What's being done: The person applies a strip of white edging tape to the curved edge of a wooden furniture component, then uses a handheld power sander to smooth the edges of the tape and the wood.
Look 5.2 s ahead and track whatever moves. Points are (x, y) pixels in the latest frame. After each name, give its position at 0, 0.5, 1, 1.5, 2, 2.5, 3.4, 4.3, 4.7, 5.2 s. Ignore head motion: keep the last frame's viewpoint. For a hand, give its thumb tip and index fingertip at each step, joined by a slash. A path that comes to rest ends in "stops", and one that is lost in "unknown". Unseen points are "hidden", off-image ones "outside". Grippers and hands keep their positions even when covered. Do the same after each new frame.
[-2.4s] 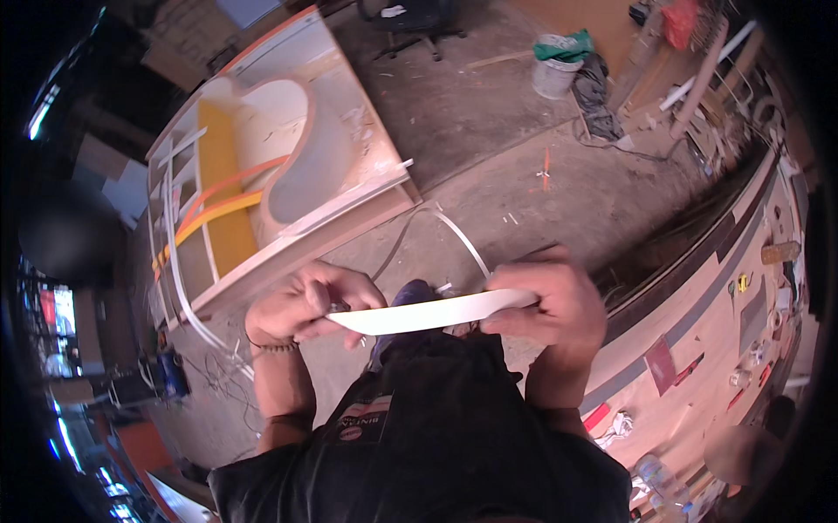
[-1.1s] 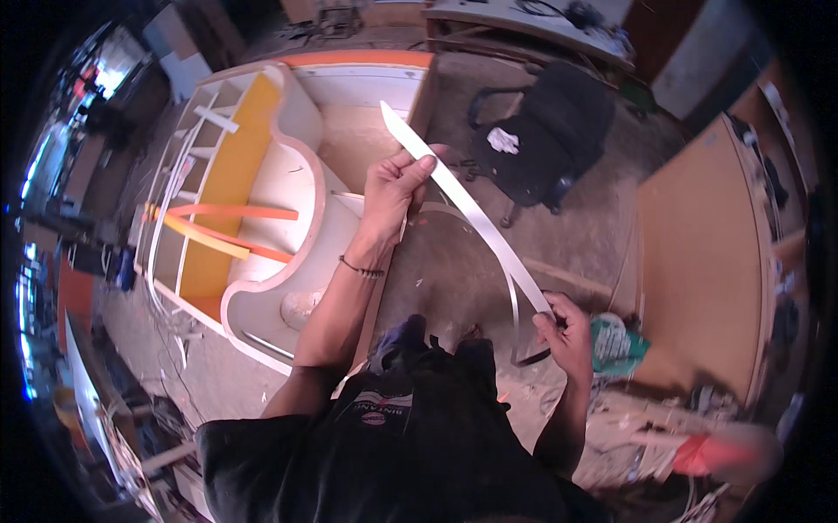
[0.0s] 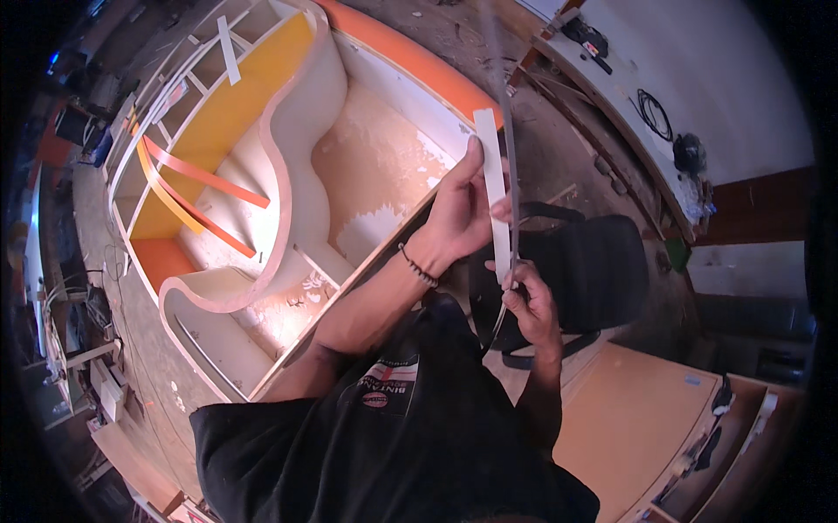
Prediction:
long white edging strip: (504, 242) (509, 139) (463, 76) (419, 78) (406, 77) (401, 72) stops
left hand: (464, 136)/(507, 163) (450, 48)/(462, 51) (381, 38)/(384, 39) (342, 49)/(341, 52) (338, 47)/(336, 49) stops
right hand: (502, 293)/(503, 280) (516, 176)/(519, 180) (530, 122)/(524, 115) (495, 123)/(496, 115) (472, 120)/(473, 111) (467, 116)/(469, 106) (465, 120)/(469, 113) stops

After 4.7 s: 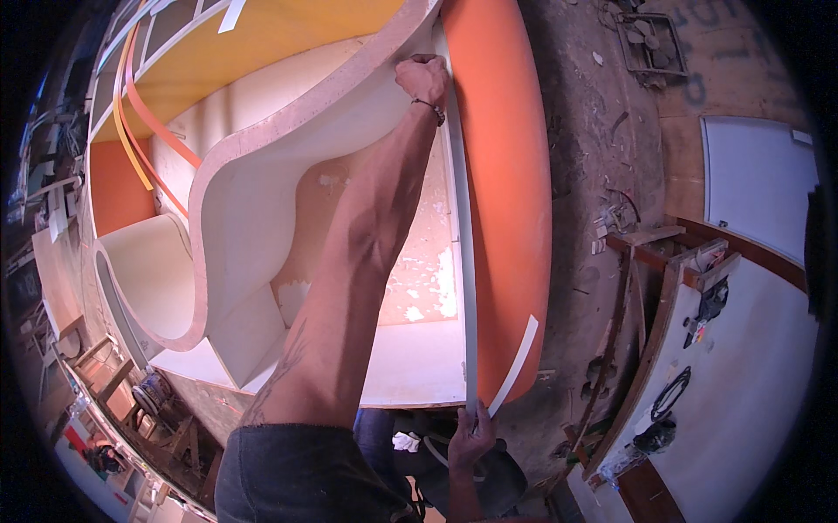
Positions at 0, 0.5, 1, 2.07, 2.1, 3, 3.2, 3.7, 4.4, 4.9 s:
long white edging strip: (467, 255) (467, 256) (468, 256) (466, 261) (464, 260) (446, 373) (427, 465) outside (162, 518) (145, 505)
left hand: (436, 60)/(435, 59) (435, 61)/(433, 58) (436, 60)/(433, 60) (431, 58)/(428, 64) (428, 56)/(426, 65) (435, 151)/(432, 152) (391, 401)/(362, 367) unknown
right hand: (462, 410)/(478, 400) (461, 410)/(478, 400) (463, 410)/(479, 399) (463, 407)/(478, 397) (463, 408)/(478, 397) (437, 473)/(450, 465) (437, 493)/(449, 491) outside (169, 519)/(154, 517) (152, 500)/(140, 493)

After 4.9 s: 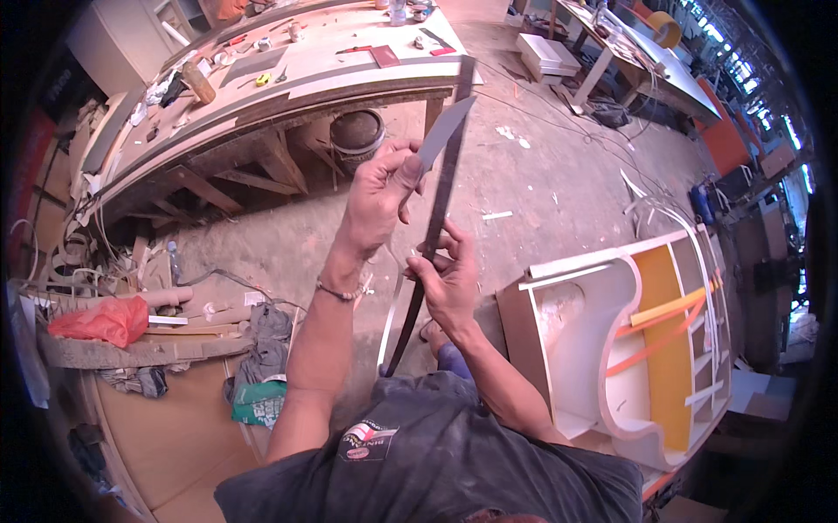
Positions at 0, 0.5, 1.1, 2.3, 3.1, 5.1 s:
long white edging strip: (432, 235) (402, 92) (454, 66) (502, 26) (519, 26) (543, 63)
left hand: (415, 154)/(431, 156) (425, 56)/(420, 71) (451, 66)/(444, 71) (501, 54)/(493, 46) (540, 49)/(540, 52) (533, 53)/(531, 54)
right hand: (414, 257)/(440, 219) (399, 139)/(402, 109) (466, 61)/(462, 62) (479, 10)/(480, 11) (497, 5)/(497, 9) (473, 21)/(472, 26)

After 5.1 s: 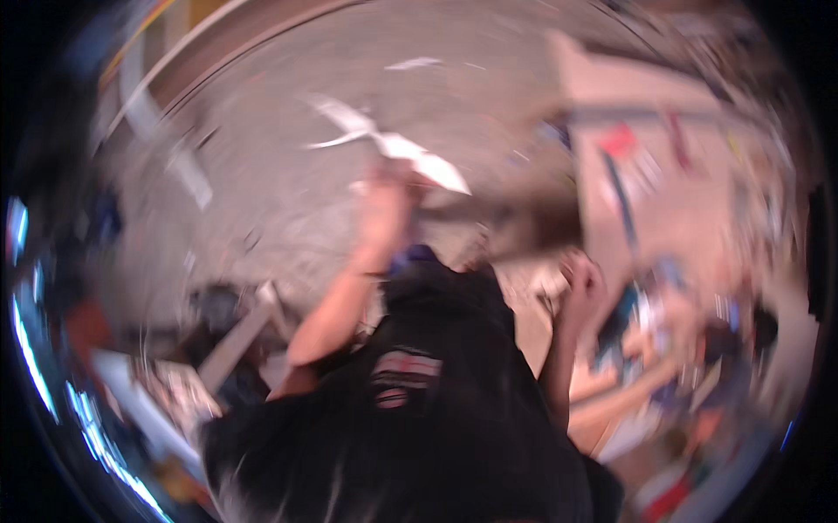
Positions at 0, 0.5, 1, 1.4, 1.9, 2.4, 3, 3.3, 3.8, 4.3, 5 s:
long white edging strip: (386, 141) (451, 231) (511, 277) (516, 273) (516, 299) (548, 366) (556, 361) (557, 366) (559, 371) (563, 378) (562, 366)
blue handheld power sander: (618, 318) (630, 298) (613, 301) (609, 351) (558, 389) (549, 406) (546, 412) (545, 408) (543, 418) stops
left hand: (409, 187)/(416, 187) (446, 227)/(457, 218) (519, 286)/(518, 253) (523, 292)/(526, 249) (517, 319)/(516, 306) (550, 384)/(559, 352) (553, 379)/(551, 367) (554, 386)/(553, 369) (558, 389)/(555, 375) (559, 396)/(559, 382) (554, 387)/(558, 372)
right hand: (582, 260)/(574, 252) (625, 310)/(644, 311) (605, 307)/(627, 292) (620, 362)/(610, 335) (568, 398)/(557, 377) (576, 411)/(551, 391) (573, 411)/(547, 406) (576, 411)/(549, 397) (564, 422)/(545, 399) stops

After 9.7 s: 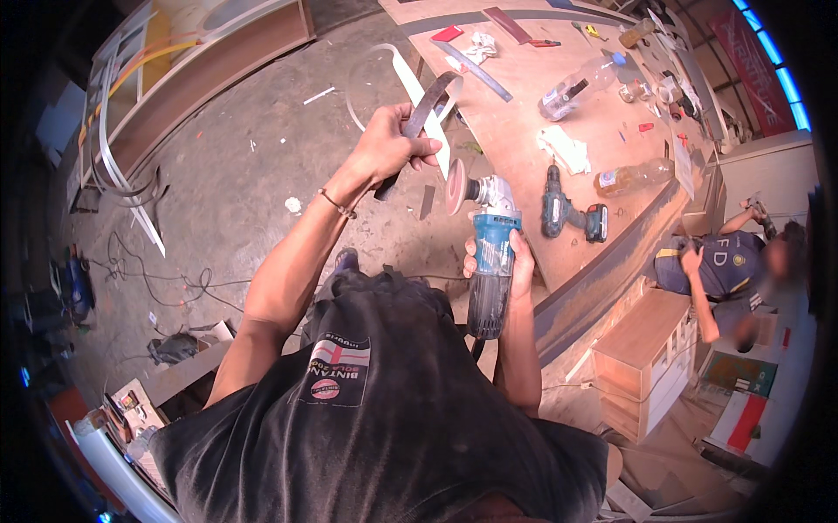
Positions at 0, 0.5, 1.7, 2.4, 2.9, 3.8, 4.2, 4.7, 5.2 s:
long white edging strip: (423, 105) (430, 105) (431, 108) (421, 102) (316, 74) (260, 4) outside outside outside
blue handheld power sander: (494, 248) (492, 251) (493, 240) (482, 233) (474, 212) (517, 141) stops
left hand: (439, 144)/(433, 130) (447, 142)/(439, 129) (448, 151)/(443, 134) (439, 145)/(435, 129) (329, 106)/(328, 92) (273, 21)/(267, 18) outside outside outside
right hand: (519, 230)/(475, 218) (519, 233)/(473, 220) (522, 224)/(476, 210) (506, 214)/(464, 202) (505, 205)/(472, 186) (534, 136)/(508, 127) (534, 138)/(510, 145) (509, 139)/(519, 143) (510, 142)/(530, 143)

